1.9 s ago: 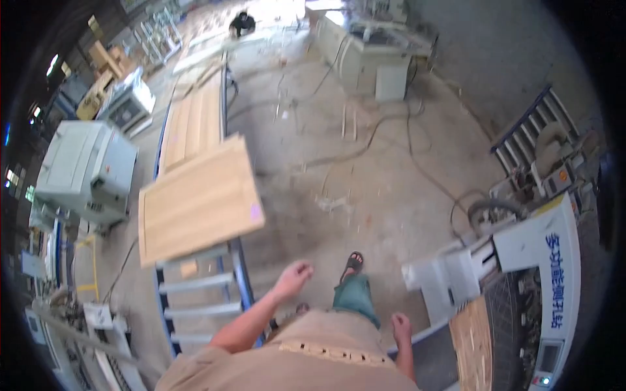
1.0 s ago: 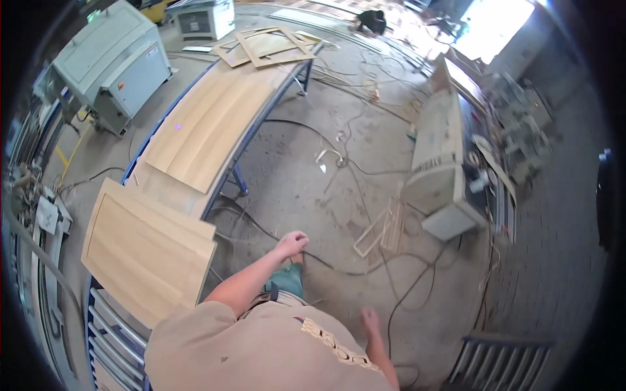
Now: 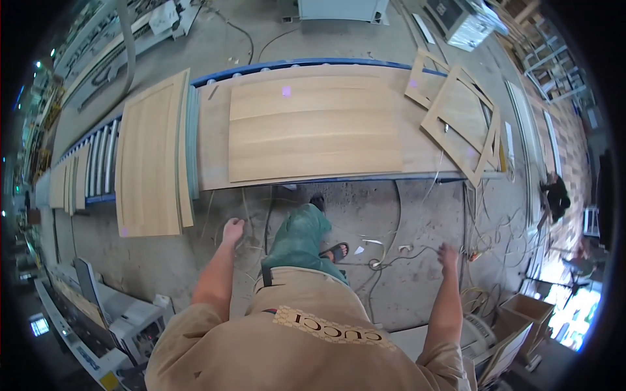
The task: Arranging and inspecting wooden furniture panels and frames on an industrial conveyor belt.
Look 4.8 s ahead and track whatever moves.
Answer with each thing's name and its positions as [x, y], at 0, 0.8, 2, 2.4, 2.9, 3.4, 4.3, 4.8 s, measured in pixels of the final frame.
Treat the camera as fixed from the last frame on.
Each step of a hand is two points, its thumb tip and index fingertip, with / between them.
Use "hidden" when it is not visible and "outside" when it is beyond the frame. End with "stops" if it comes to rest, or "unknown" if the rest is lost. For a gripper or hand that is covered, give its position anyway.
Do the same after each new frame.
solid wooden panel with green edges: [313, 127] [310, 127] [330, 48] [315, 55] [310, 59] [313, 45] [340, 105] [312, 120]
left hand: [247, 219]/[244, 220] [239, 193]/[232, 193] [184, 39]/[183, 47] [200, 23]/[197, 32] [197, 32]/[187, 45] [216, 36]/[210, 50] [241, 37]/[245, 44] [250, 68]/[246, 69]
right hand: [445, 246]/[440, 249] [396, 175]/[409, 175] [427, 30]/[419, 36] [408, 161]/[404, 167] [424, 95]/[421, 99] [416, 40]/[417, 38] [413, 110]/[414, 102] [415, 105]/[415, 95]

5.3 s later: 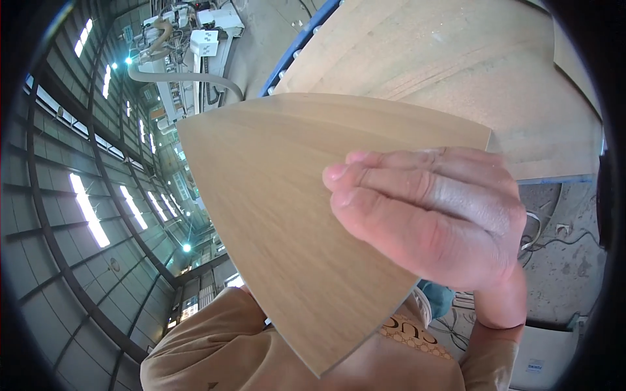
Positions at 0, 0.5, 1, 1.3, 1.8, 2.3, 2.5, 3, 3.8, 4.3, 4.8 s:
solid wooden panel with green edges: [308, 176] [306, 174] [302, 168] [300, 172] [297, 171] [320, 156] [341, 145] [339, 93] [394, 86] [405, 107] [411, 96]
left hand: [221, 151]/[224, 141] [218, 157]/[219, 146] [215, 158]/[215, 148] [213, 164]/[212, 154] [215, 171]/[213, 161] [252, 154]/[248, 146] [254, 157]/[252, 150] [228, 131]/[236, 125] [275, 104]/[287, 100] [294, 126]/[276, 122] [358, 134]/[338, 121]
right hand: [347, 207]/[353, 200] [341, 197]/[344, 190] [345, 206]/[349, 205] [345, 211]/[348, 216] [335, 209]/[343, 209] [355, 215]/[355, 204] [412, 207]/[420, 164] [513, 157]/[498, 126] [521, 36]/[531, 26] [456, 22]/[488, 30] [498, 132]/[513, 123]

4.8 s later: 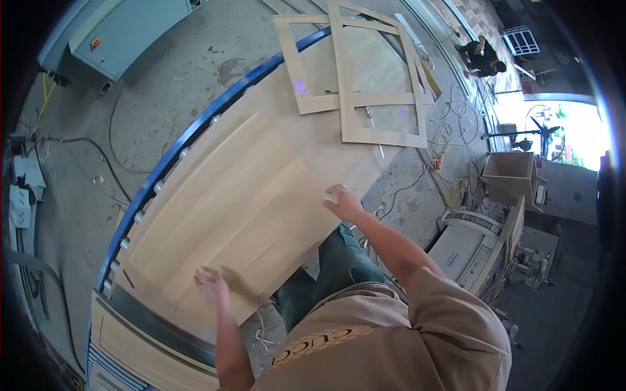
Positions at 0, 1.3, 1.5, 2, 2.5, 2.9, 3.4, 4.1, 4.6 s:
solid wooden panel with green edges: [240, 217] [228, 227] stops
wooden frame with purple sticker: [342, 64] [376, 54] [399, 46] [498, 27] outside hidden outside [209, 274] [210, 251]
plain wooden frame: [379, 76] [407, 59] [428, 44] [474, 57] [422, 89] [381, 95] [383, 102] stops
left hand: [217, 270]/[194, 269] [292, 83]/[285, 87] [315, 74]/[313, 75] [377, 8]/[380, 14] unknown
right hand: [324, 202]/[328, 190] [419, 131]/[422, 112] [448, 109]/[454, 98] [490, 115]/[495, 106] [418, 122]/[425, 109] [346, 160]/[350, 138] [320, 110]/[315, 96] [340, 156]/[340, 145] [317, 183]/[322, 169]

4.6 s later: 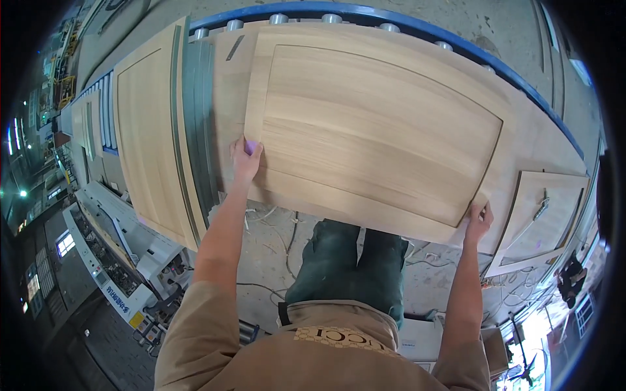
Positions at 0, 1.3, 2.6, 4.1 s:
solid wooden panel with green edges: [372, 132] [372, 132] [368, 160] [376, 136]
wooden frame with purple sticker: [372, 129] [379, 157] [375, 165] [382, 136]
left hand: [260, 144]/[243, 135] [254, 185]/[244, 160] [250, 176]/[243, 163] [257, 112]/[245, 108]
right hand: [475, 204]/[485, 201] [455, 237]/[480, 225] [456, 243]/[471, 236] [490, 194]/[494, 189]

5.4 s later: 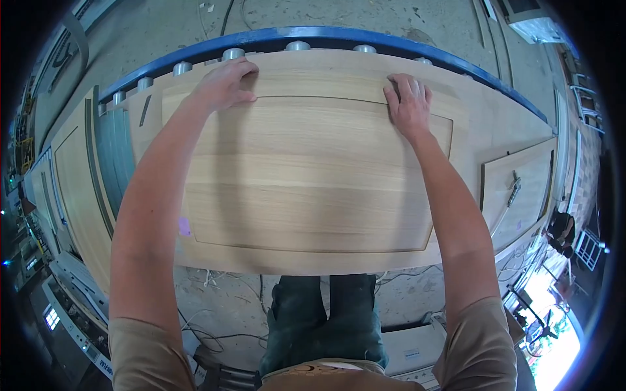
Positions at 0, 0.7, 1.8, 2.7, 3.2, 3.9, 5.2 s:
solid wooden panel with green edges: [313, 168] [313, 168] [302, 176] [304, 214] [291, 255] [127, 297] [101, 216]
wooden frame with purple sticker: [313, 166] [278, 171] [295, 185] [275, 246] [260, 319] [99, 333] [97, 218]
left hand: [251, 97]/[254, 70] [184, 197]/[173, 192] [187, 210]/[187, 212] [209, 259]/[224, 259] [181, 309]/[201, 312] [171, 349]/[185, 341] [152, 288]/[160, 283]
right hand: [387, 88]/[391, 77] [456, 205]/[469, 198] [444, 204]/[442, 203] [457, 198]/[453, 198] [479, 190]/[466, 187] [159, 79]/[198, 74] [114, 199]/[110, 175]

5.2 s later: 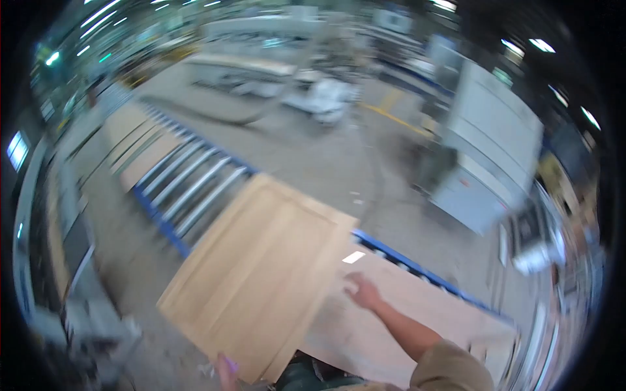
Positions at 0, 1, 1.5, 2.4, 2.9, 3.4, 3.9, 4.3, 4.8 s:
solid wooden panel with green edges: [259, 279] [293, 334] stops
wooden frame with purple sticker: [259, 277] [287, 322] stops
left hand: [223, 352]/[222, 353] [371, 334]/[368, 316] [324, 377]/[319, 373] [359, 386]/[355, 386] outside outside [314, 390]/[312, 390] [330, 383]/[326, 382] [377, 390]/[373, 389]
right hand: [340, 290]/[342, 278] outside outside outside outside outside outside outside outside

